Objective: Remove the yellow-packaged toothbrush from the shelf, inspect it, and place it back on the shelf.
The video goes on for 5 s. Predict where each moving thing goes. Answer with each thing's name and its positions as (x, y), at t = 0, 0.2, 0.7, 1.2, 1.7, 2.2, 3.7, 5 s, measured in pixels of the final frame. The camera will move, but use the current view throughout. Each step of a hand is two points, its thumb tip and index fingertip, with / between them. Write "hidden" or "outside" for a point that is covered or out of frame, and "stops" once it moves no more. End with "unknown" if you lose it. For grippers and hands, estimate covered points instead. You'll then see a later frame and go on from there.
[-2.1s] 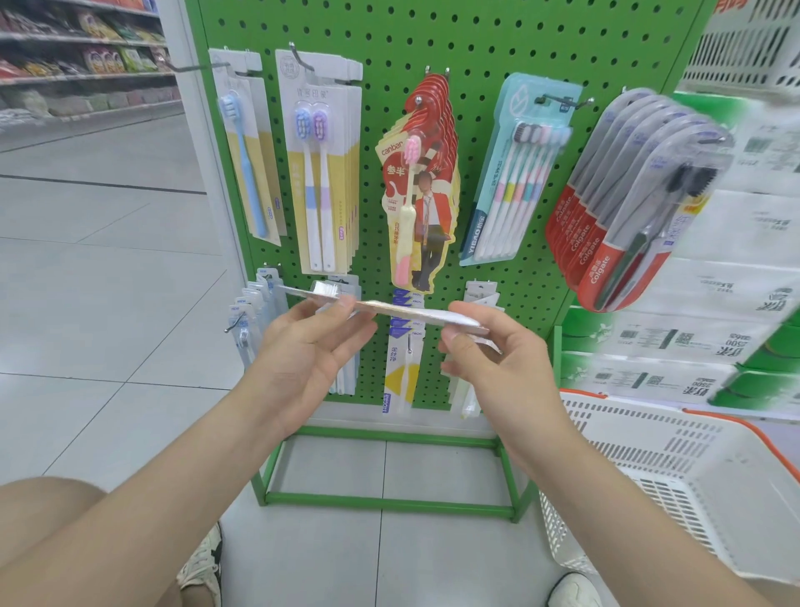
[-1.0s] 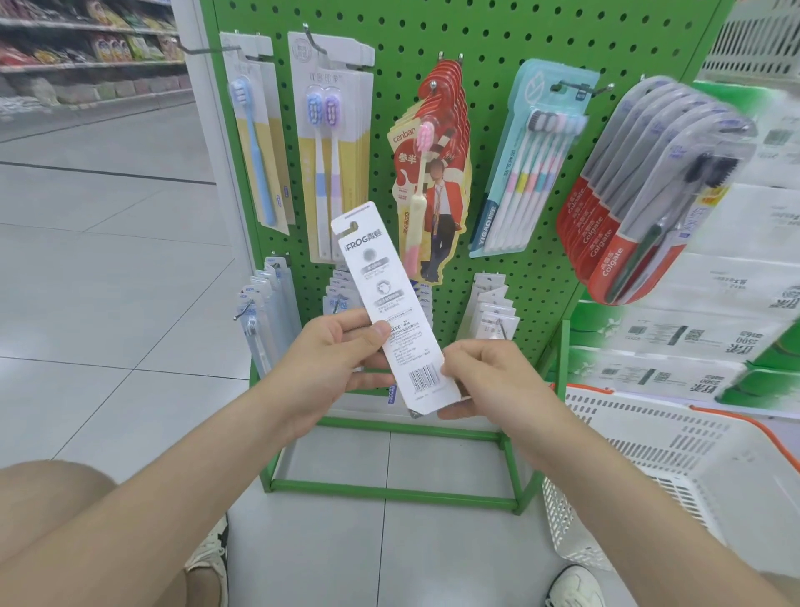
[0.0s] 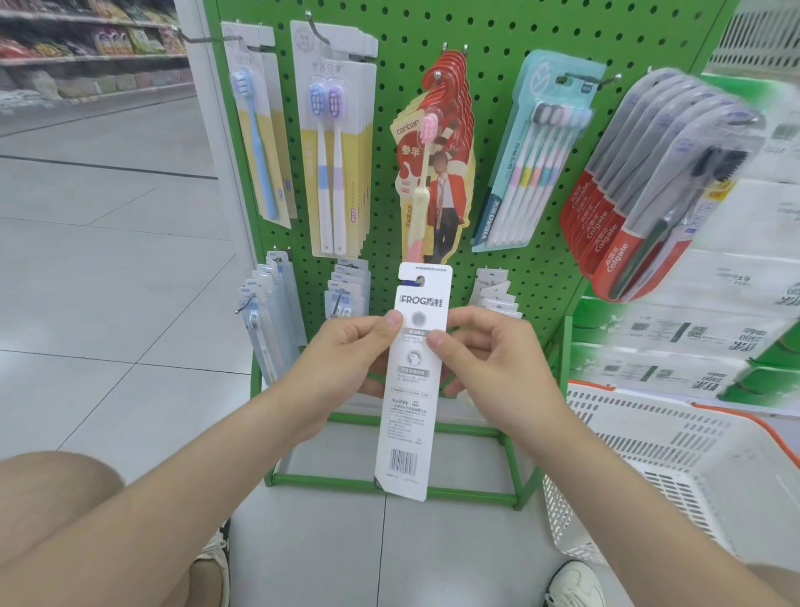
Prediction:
yellow and white FROG toothbrush pack: (412, 380) (409, 393) (398, 413) (378, 408) (383, 384) (446, 326) (421, 404) (418, 367)
left hand: (397, 318)/(422, 343) (397, 312)/(409, 328) (400, 318)/(417, 337) (401, 323)/(404, 346) (418, 347)/(410, 326) (413, 366)/(393, 318) (402, 372)/(405, 383) (405, 312)/(408, 316)
right hand: (438, 336)/(432, 328) (436, 350)/(426, 346) (440, 335)/(426, 345) (447, 321)/(429, 343) (471, 309)/(449, 333) (557, 307)/(520, 315) (449, 319)/(436, 322) (430, 328)/(424, 334)

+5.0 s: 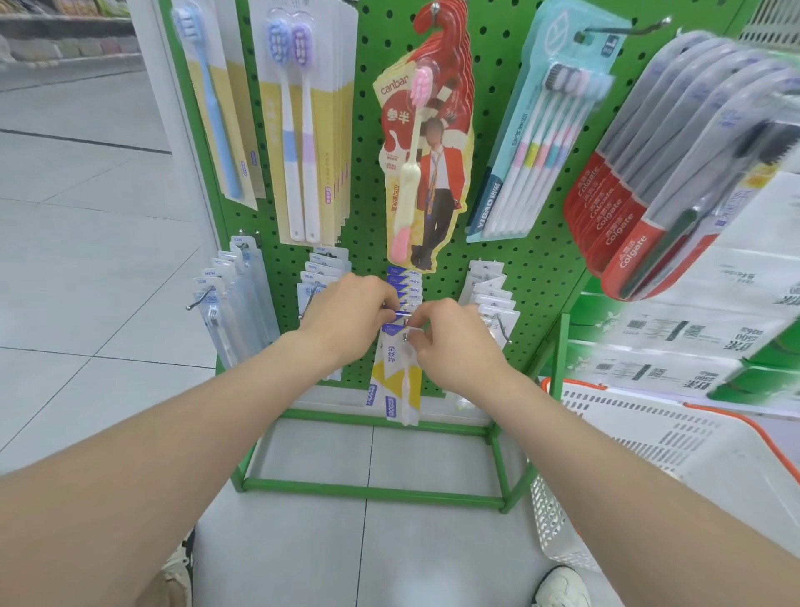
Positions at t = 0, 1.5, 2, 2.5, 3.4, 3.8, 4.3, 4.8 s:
yellow and white FROG toothbrush pack: (402, 373) hidden hidden hidden (384, 456) stops
yellow and white FROG toothbrush pack: hidden (354, 403) (346, 418) (393, 392) (418, 365) (421, 355) (445, 341) (462, 335)
left hand: (389, 308)/(393, 313) (371, 334)/(384, 364) (383, 342)/(394, 355) (378, 378)/(389, 367) (388, 367)/(414, 356) (375, 363)/(402, 356) (402, 354)/(424, 359) (384, 364)/(418, 357)
right hand: (417, 327)/(411, 334) (448, 324)/(420, 341) (439, 327)/(410, 353) (466, 349)/(442, 345) (475, 321)/(457, 322) (467, 326)/(452, 327) (479, 300)/(468, 310) (472, 316)/(468, 311)

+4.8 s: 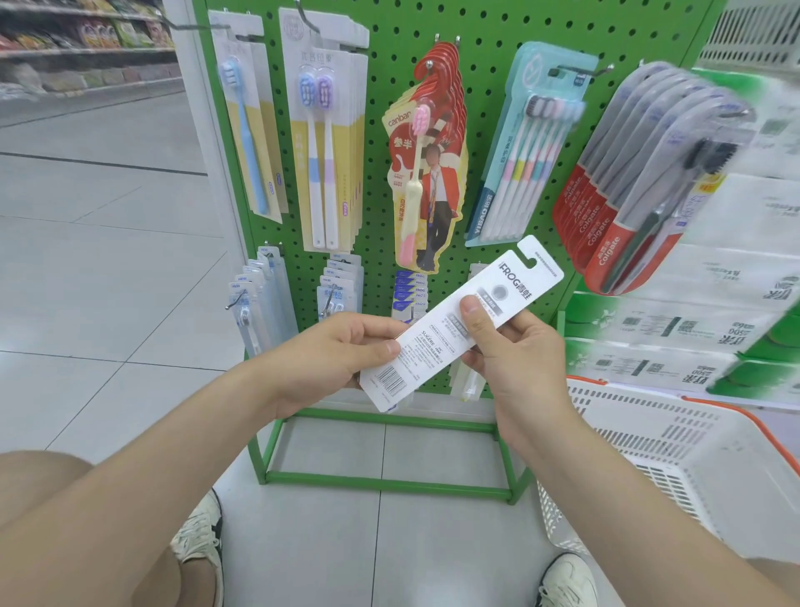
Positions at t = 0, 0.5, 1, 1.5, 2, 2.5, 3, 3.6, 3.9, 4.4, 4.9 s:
yellow and white FROG toothbrush pack: (460, 323) (428, 344) (392, 379) (378, 409) (357, 422) (378, 428) (397, 373) (371, 305) (385, 320) (417, 371) (356, 367)
left hand: (395, 348)/(424, 343) (400, 355)/(412, 329) (395, 321)/(399, 333) (393, 318)/(402, 332) (411, 341)/(411, 352) (404, 324)/(398, 344) (347, 290)/(355, 307) (297, 307)/(303, 291) (316, 285)/(330, 289) (383, 278)/(392, 308) (360, 293)/(368, 306)
right hand: (468, 306)/(466, 304) (438, 325)/(427, 320) (435, 320)/(432, 326) (437, 318)/(417, 333) (433, 318)/(415, 355) (404, 357)/(414, 360) (388, 412)/(391, 386) (462, 314)/(431, 316) (465, 330)/(469, 316) (422, 358)/(419, 352) (435, 346)/(426, 328)

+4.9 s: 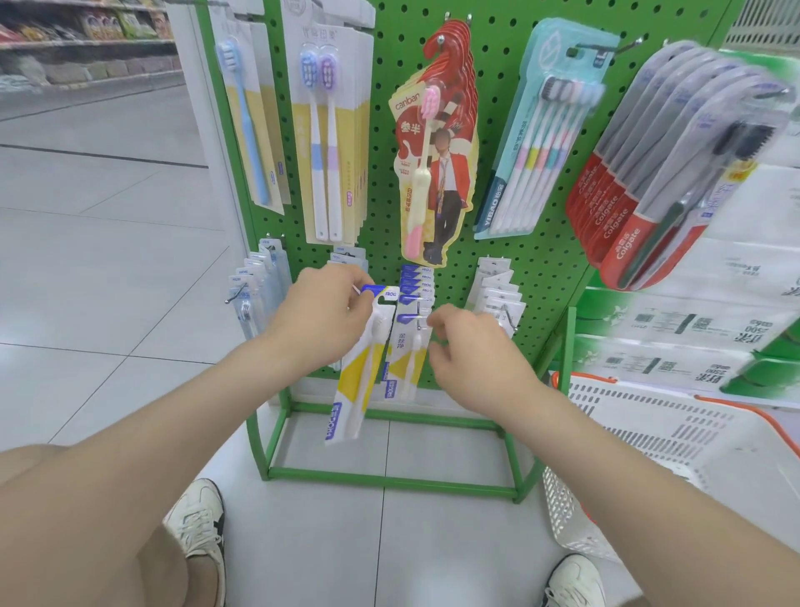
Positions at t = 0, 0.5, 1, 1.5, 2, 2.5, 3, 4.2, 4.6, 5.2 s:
yellow and white FROG toothbrush pack: (360, 365) (367, 342) (413, 365) (407, 359) stops
yellow FROG pack with green toothbrush: hidden hidden hidden hidden (393, 343) (355, 361) (383, 395) (369, 410) (434, 412) (429, 345)
left hand: (365, 287)/(372, 301) (383, 295)/(379, 309) (403, 304)/(412, 312) (393, 291)/(393, 307) (388, 294)/(380, 304) (341, 317)/(346, 318) (390, 306)/(396, 312) (394, 328)/(401, 351) (414, 325)/(421, 336) (366, 267)/(386, 298)
right hand: (443, 343)/(433, 324) (411, 350)/(408, 316) (448, 333)/(437, 300) (435, 333)/(421, 302) (423, 339)/(432, 312) (454, 345)/(470, 352) (436, 310)/(419, 323) (427, 331)/(418, 352) (436, 330)/(415, 357) (429, 342)/(416, 345)

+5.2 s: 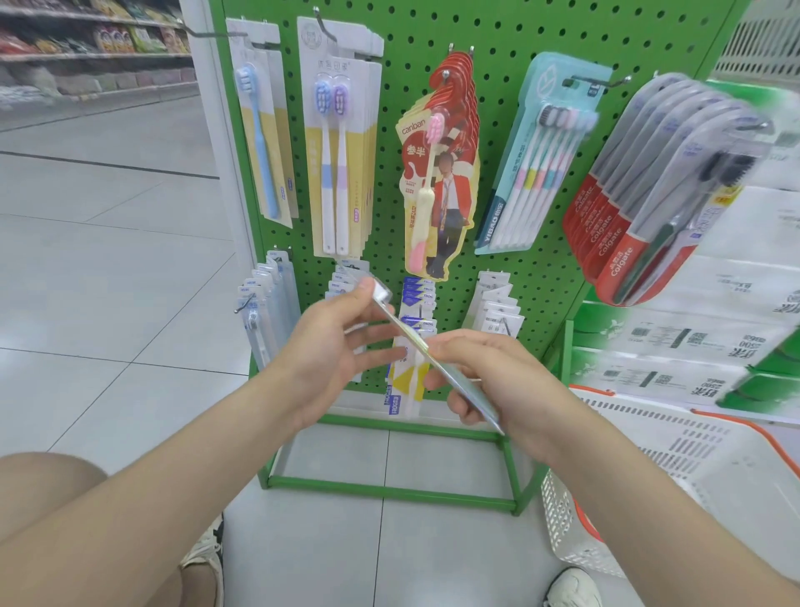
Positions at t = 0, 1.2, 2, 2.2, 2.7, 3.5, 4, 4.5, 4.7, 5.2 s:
yellow FROG pack with green toothbrush: (431, 355) (375, 303) (420, 325) (419, 335) (404, 327) (422, 361) (421, 395) (415, 346) (411, 375) (403, 388)
left hand: (372, 281)/(391, 311) (371, 293)/(383, 297) (408, 344)/(412, 333) (409, 324)/(403, 306) (397, 321)/(413, 318) (405, 325)/(425, 344) (417, 362)/(411, 370) (409, 363)/(399, 373) (432, 391)/(402, 381) (410, 324)/(421, 331)
right hand: (431, 353)/(419, 356) (453, 334)/(433, 340) (428, 358)/(418, 348) (425, 363)/(424, 358) (416, 389)/(431, 371) (433, 346)/(439, 360) (455, 311)/(450, 367) (427, 319)/(438, 315) (451, 344)/(439, 321) (417, 331)/(425, 333)

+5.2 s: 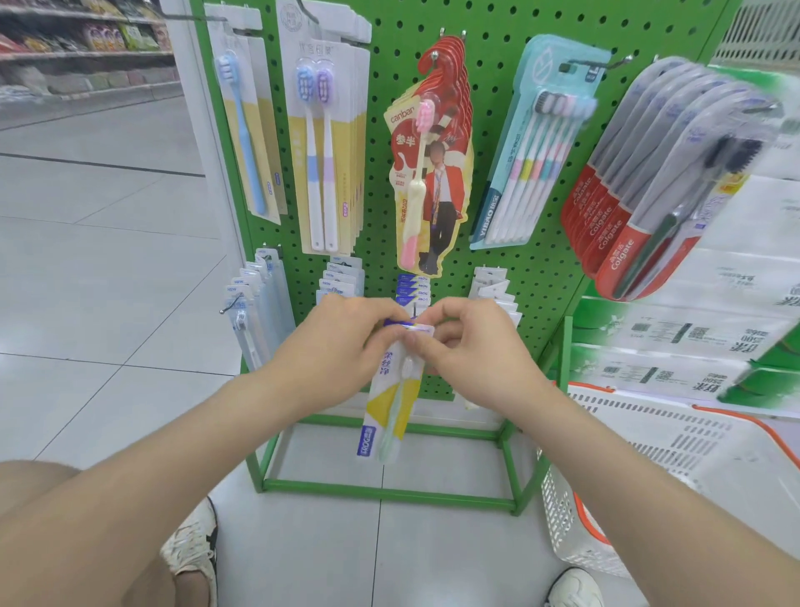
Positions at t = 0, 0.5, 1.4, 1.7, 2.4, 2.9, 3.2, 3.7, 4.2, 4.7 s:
yellow FROG pack with green toothbrush: (394, 390) (353, 351) (416, 365) (408, 367) (408, 367) (408, 367) hidden hidden hidden hidden
yellow FROG pack with blue-gray toothbrush: hidden hidden hidden hidden (387, 349) (362, 365) (392, 376) (405, 350) (400, 342) (379, 342)
left hand: (401, 323)/(414, 330) (372, 300)/(367, 314) (398, 309)/(410, 313) (387, 302)/(401, 289) (378, 306)/(377, 305) (348, 319)/(350, 314) (383, 300)/(392, 305) (400, 301)/(412, 318) (373, 287)/(390, 304) (344, 290)/(355, 300)
right hand: (409, 330)/(418, 332) (428, 348)/(413, 309) (448, 342)/(440, 307) (439, 353)/(417, 303) (431, 348)/(421, 316) (430, 330)/(427, 315) (412, 311)/(403, 318) (466, 287)/(445, 293) (426, 302)/(408, 303) (406, 358)/(375, 351)

